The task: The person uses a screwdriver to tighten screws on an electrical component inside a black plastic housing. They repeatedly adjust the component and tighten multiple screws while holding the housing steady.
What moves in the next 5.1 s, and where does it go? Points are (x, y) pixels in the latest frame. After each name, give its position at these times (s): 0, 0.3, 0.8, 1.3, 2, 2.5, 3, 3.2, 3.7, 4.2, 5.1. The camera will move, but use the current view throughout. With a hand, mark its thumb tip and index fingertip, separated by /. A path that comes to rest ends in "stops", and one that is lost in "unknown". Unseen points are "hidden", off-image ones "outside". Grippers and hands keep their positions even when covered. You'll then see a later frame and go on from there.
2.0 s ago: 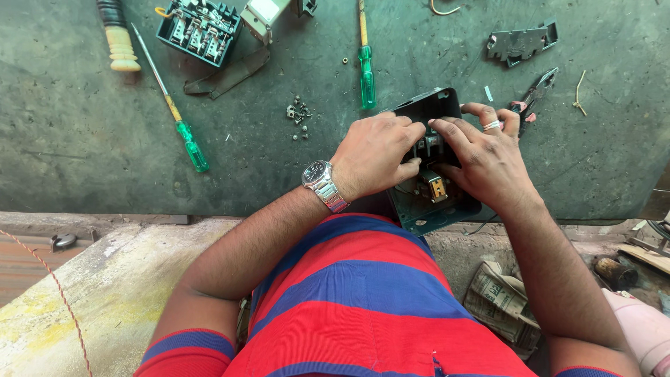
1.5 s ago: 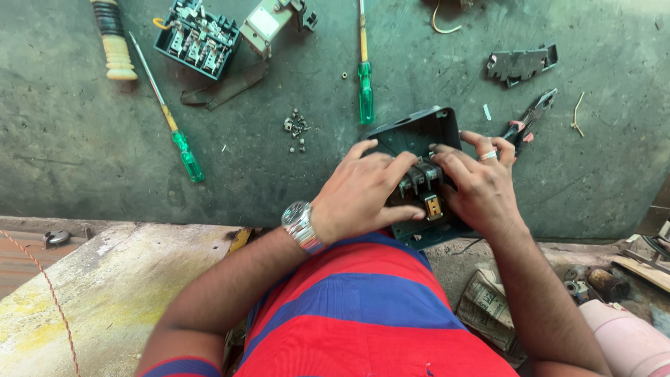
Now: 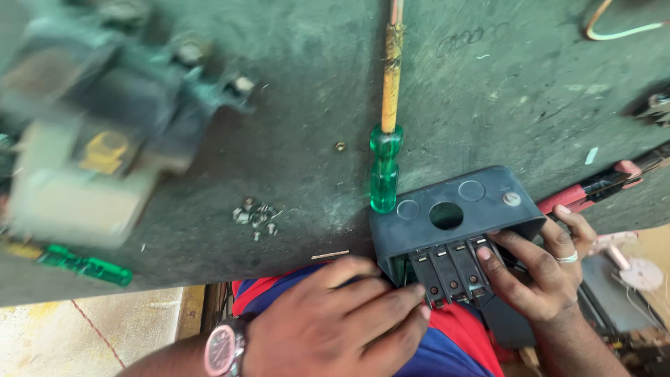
black plastic housing box: (461, 236) (456, 234) (445, 250) (428, 308) (422, 294) (424, 291) (427, 292) (430, 287) (440, 257) (469, 271) (416, 336)
black electrical contactor with terminals: (450, 274) (453, 277) (438, 279) (431, 315) (427, 295) (426, 293) (429, 298) (430, 293) (436, 292) (450, 312) (424, 334)
left hand: (391, 342)/(410, 319) (396, 332)/(396, 265) (398, 317)/(395, 262) (403, 341)/(431, 346) (397, 293)/(422, 294) (394, 291)/(402, 278) (391, 290)/(388, 280) (391, 295)/(384, 286) (396, 294)/(388, 277) (401, 292)/(399, 294) (389, 329)/(405, 319)
right hand: (481, 250)/(481, 257) (481, 256)/(480, 258) (482, 271)/(468, 242) (452, 283)/(448, 265) (456, 284)/(444, 274) (456, 283)/(448, 279) (465, 288)/(454, 279) (473, 287)/(459, 277) (476, 294)/(469, 272) (497, 308)/(488, 293) outside

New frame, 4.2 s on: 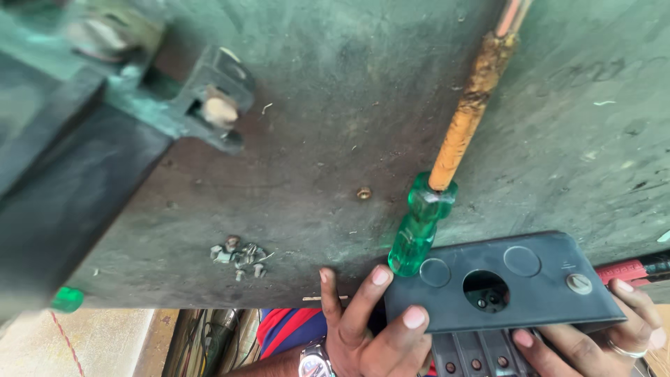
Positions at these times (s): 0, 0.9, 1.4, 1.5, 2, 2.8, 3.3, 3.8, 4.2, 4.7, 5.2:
black plastic housing box: (500, 309) outside (438, 362) (434, 355) (420, 376) (415, 355) (415, 356) (425, 346) (427, 355) (420, 353) (429, 350)
black electrical contactor with terminals: (476, 355) outside (445, 360) (439, 352) (429, 376) (423, 362) (420, 354) (427, 345) (430, 356) (421, 355) (430, 351)
green-handled screwdriver: (450, 157) (450, 157) (450, 157) (450, 157) (450, 157) (331, 135) (457, 342) (412, 312) (408, 313) (404, 293) (411, 295)
left hand: (421, 327)/(418, 329) (406, 371)/(427, 362) (403, 347)/(423, 350) (393, 341)/(415, 342) (394, 363)/(411, 367) (385, 350)/(383, 334) (389, 348)/(398, 347) (404, 344)/(420, 350) (413, 356)/(430, 361) (385, 355)/(411, 356) (389, 345)/(419, 354)
right hand: (531, 355)/(522, 336) outside outside outside outside (280, 328)/(327, 287) outside outside/(429, 367) outside/(429, 374) outside/(420, 368) outside

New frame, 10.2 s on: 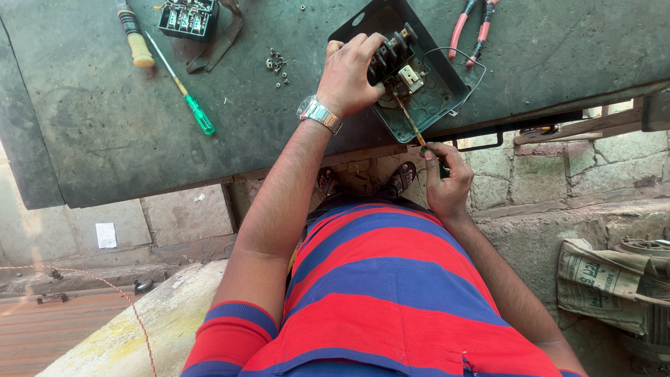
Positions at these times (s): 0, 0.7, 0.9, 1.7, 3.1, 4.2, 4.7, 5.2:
left hand: (379, 84)/(382, 46) (378, 82)/(379, 48) (378, 84)/(380, 48) (383, 76)/(383, 48) (383, 74)/(384, 46) stops
right hand: (427, 153)/(427, 148) (426, 151)/(427, 147) (426, 151)/(427, 147) (418, 155)/(436, 138) (425, 151)/(436, 140) (424, 153)/(436, 142) (422, 157)/(446, 134) (424, 154)/(448, 135)

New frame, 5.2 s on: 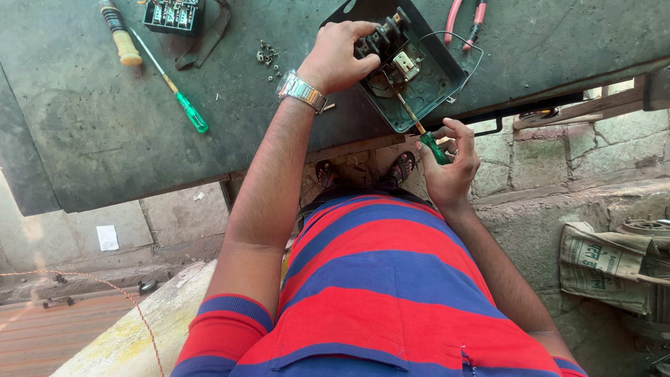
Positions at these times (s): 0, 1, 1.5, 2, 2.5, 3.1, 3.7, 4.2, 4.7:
black plastic housing box: (394, 59) (392, 58) (391, 57) (390, 60) (389, 50) (380, 38) (383, 33) (390, 35) (391, 11)
black electrical contactor with terminals: (389, 46) (389, 46) (388, 47) (378, 53) (378, 44) (375, 38) (373, 32) (374, 29) (376, 6)
green-handled screwdriver: (419, 126) (416, 124) (414, 126) (410, 129) (408, 126) (406, 121) (408, 125) (414, 120) (410, 112)
left hand: (373, 56)/(376, 27) (372, 57)/(377, 31) (370, 39)/(375, 32) (370, 42)/(369, 36) (366, 47)/(383, 12) (367, 43)/(394, 13) (364, 38)/(395, 0) (366, 31)/(394, 1) (357, 39)/outside
right hand: (420, 142)/(444, 121) (418, 140)/(436, 124) (418, 144)/(449, 115) (414, 146)/(426, 137) (410, 146)/(421, 135) (415, 139)/(429, 131) (422, 140)/(431, 133) (420, 131)/(427, 125) (412, 133)/(428, 109)

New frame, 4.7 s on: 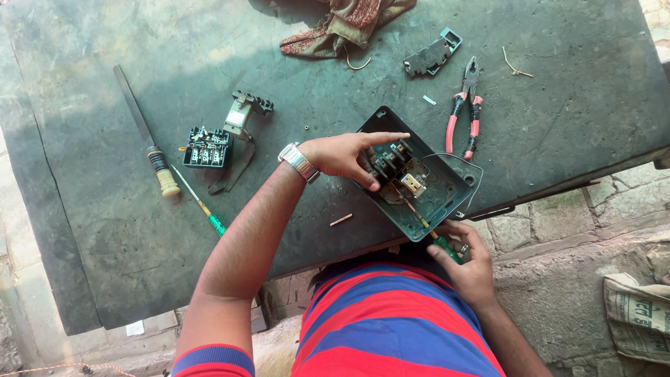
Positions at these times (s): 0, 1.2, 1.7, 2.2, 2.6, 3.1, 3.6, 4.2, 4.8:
black plastic housing box: (407, 174) (409, 171) (409, 173) (407, 171) (402, 174) (403, 174) (387, 180) stops
black electrical contactor with terminals: (394, 169) (397, 166) (396, 168) (396, 167) (393, 170) (390, 171) (378, 177) stops
green-handled screwdriver: (429, 229) (431, 227) (434, 227) (430, 225) (428, 226) (435, 236) (587, 198) (501, 148) (500, 159)
left hand: (378, 190)/(413, 132) (373, 187)/(408, 135) (371, 188)/(404, 137) (370, 191)/(407, 138) (367, 192)/(406, 141) (365, 196)/(400, 133) (334, 171)/(324, 168) (333, 226)/(336, 222) (321, 200)/(318, 195)
right hand: (433, 251)/(446, 226) (436, 250)/(450, 236) (442, 245)/(454, 234) (438, 244)/(447, 233) (435, 247)/(446, 232) (450, 252)/(449, 237) (579, 232)/(596, 222) (499, 167)/(512, 159) (497, 168)/(509, 161)

